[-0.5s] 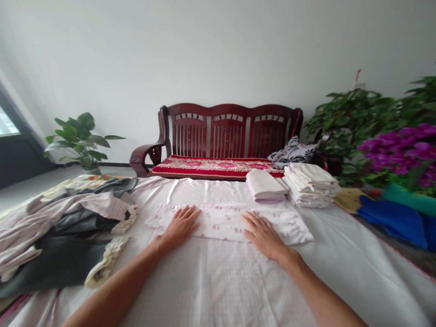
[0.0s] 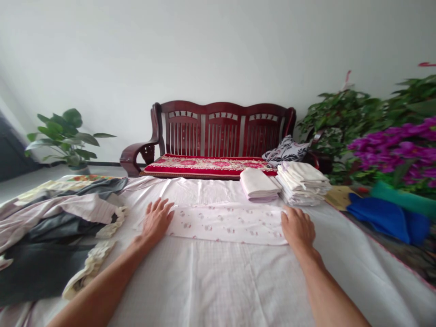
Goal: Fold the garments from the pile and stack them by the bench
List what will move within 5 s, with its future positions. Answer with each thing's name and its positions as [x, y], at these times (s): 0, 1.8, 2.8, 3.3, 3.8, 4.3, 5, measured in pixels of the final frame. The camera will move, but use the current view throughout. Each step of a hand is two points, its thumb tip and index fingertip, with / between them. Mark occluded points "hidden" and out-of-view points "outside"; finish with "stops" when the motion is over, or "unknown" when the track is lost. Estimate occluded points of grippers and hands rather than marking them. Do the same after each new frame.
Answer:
white printed pants: [225, 223] [218, 222] stops
right hand: [284, 213]/[283, 209] [291, 211]/[293, 213] [289, 213]/[290, 207] [290, 212]/[288, 207] [282, 213]/[278, 210] [260, 224]/[257, 212] [252, 209]/[248, 208]

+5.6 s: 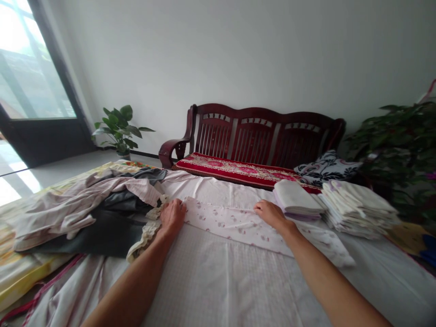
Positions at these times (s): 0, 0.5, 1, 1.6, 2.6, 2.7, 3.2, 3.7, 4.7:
white printed pants: [242, 225] [242, 225] [241, 224] [240, 223] [246, 226] [246, 226] [250, 227] stops
left hand: [183, 204]/[181, 206] [184, 203]/[181, 205] [183, 204]/[181, 205] [183, 203]/[181, 205] [186, 204]/[189, 198] [198, 209]/[203, 205] [223, 233]/[226, 234] [224, 230]/[221, 235] [234, 221]/[229, 228]
right hand: [257, 209]/[255, 212] [258, 204]/[257, 205] [253, 214]/[249, 211] [242, 232]/[243, 236] [294, 234]/[290, 234] [296, 237]/[292, 237] [287, 250]/[287, 252] [292, 250]/[289, 254] [289, 242]/[286, 244]

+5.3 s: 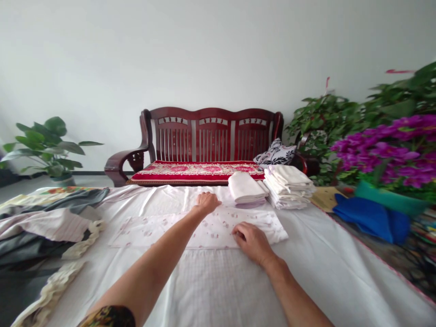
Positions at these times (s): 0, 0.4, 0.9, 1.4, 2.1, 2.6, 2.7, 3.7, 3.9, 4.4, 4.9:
white printed pants: [203, 229] [202, 229] [201, 228] [201, 229] [201, 229] [201, 229] [201, 229] [199, 229] [199, 229] [205, 230] [219, 227]
left hand: [219, 202]/[215, 204] [222, 204]/[220, 205] [220, 200]/[219, 198] [235, 226]/[237, 215] [194, 231]/[195, 216] [140, 229]/[139, 218] [129, 228]/[128, 218] [127, 228]/[121, 235] [126, 225]/[122, 228] [143, 222]/[140, 211] [165, 222]/[166, 210]
right hand: [237, 235]/[234, 236] [238, 235]/[233, 236] [239, 238]/[232, 238] [246, 223]/[245, 215] [248, 225]/[250, 214] [249, 225]/[250, 214] [249, 225]/[250, 214] [249, 224]/[250, 216] [249, 224]/[250, 216] [242, 227]/[235, 220] [202, 240]/[195, 237]

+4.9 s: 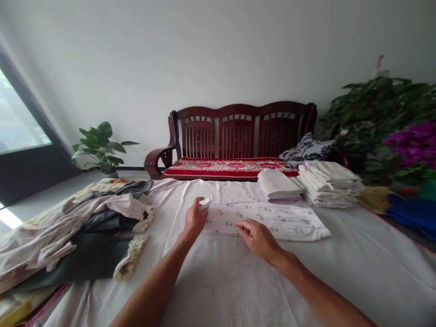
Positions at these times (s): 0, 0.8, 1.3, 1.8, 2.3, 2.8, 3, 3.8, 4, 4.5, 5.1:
white printed pants: [253, 220] [255, 221] [262, 220] [268, 219] [271, 220] [273, 221] [274, 221] [271, 220] [272, 221] [270, 218] [270, 217]
left hand: [204, 211]/[204, 201] [224, 219]/[222, 205] [217, 220]/[220, 207] [230, 231]/[235, 216] [232, 238]/[243, 225] [237, 240]/[246, 230] [237, 241]/[247, 231] [238, 239]/[246, 234] [238, 235]/[245, 231] [257, 234]/[255, 229] [250, 227]/[258, 226]
right hand: [241, 229]/[233, 225] [224, 210]/[223, 207] [247, 213]/[242, 210] [282, 210]/[277, 205] [299, 211]/[293, 203] [311, 216]/[306, 209] [313, 219]/[311, 210] [319, 230]/[304, 220] [321, 239]/[303, 231] [314, 230]/[302, 223] [315, 231]/[303, 225]

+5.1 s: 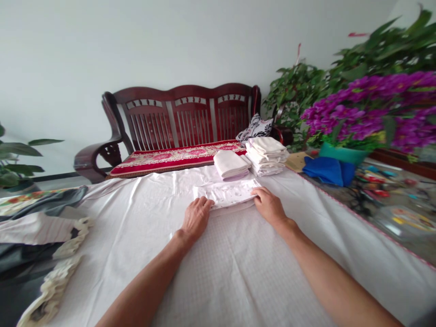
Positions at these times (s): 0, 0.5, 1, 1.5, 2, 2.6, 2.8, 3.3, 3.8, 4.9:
left hand: [206, 209]/[214, 206] [202, 211]/[211, 210] [203, 216]/[208, 212] [206, 216]/[205, 213] [198, 208]/[203, 208] [203, 212]/[206, 210] [204, 209]/[205, 211] [205, 214]/[206, 217] [205, 216]/[206, 218] [199, 197]/[195, 198]
right hand: [258, 197]/[250, 194] [260, 200]/[250, 198] [260, 201]/[251, 199] [260, 201]/[254, 198] [258, 200]/[254, 199] [258, 200]/[253, 199] [258, 200]/[254, 199] [259, 199]/[254, 198] [261, 201]/[254, 200] [253, 189]/[262, 192]

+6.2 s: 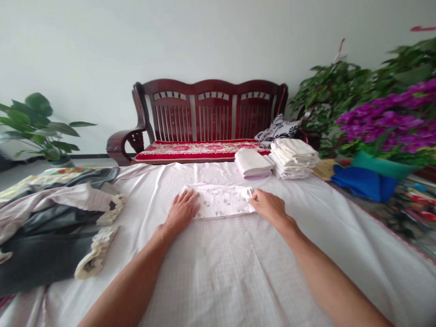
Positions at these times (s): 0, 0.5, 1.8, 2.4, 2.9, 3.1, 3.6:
white printed pants: [219, 201] [221, 200] [219, 199] [232, 197] [234, 194] stops
left hand: [198, 204]/[199, 194] [199, 206]/[198, 193] [194, 186]/[191, 185] [233, 189]/[232, 182] [221, 204]/[223, 195] [226, 209]/[227, 196] [229, 219]/[233, 203]
right hand: [252, 199]/[254, 199] [255, 192]/[254, 192] [222, 209]/[215, 204] [235, 188]/[226, 191] [242, 199]/[237, 194] [246, 200]/[241, 193] [253, 202]/[248, 192]

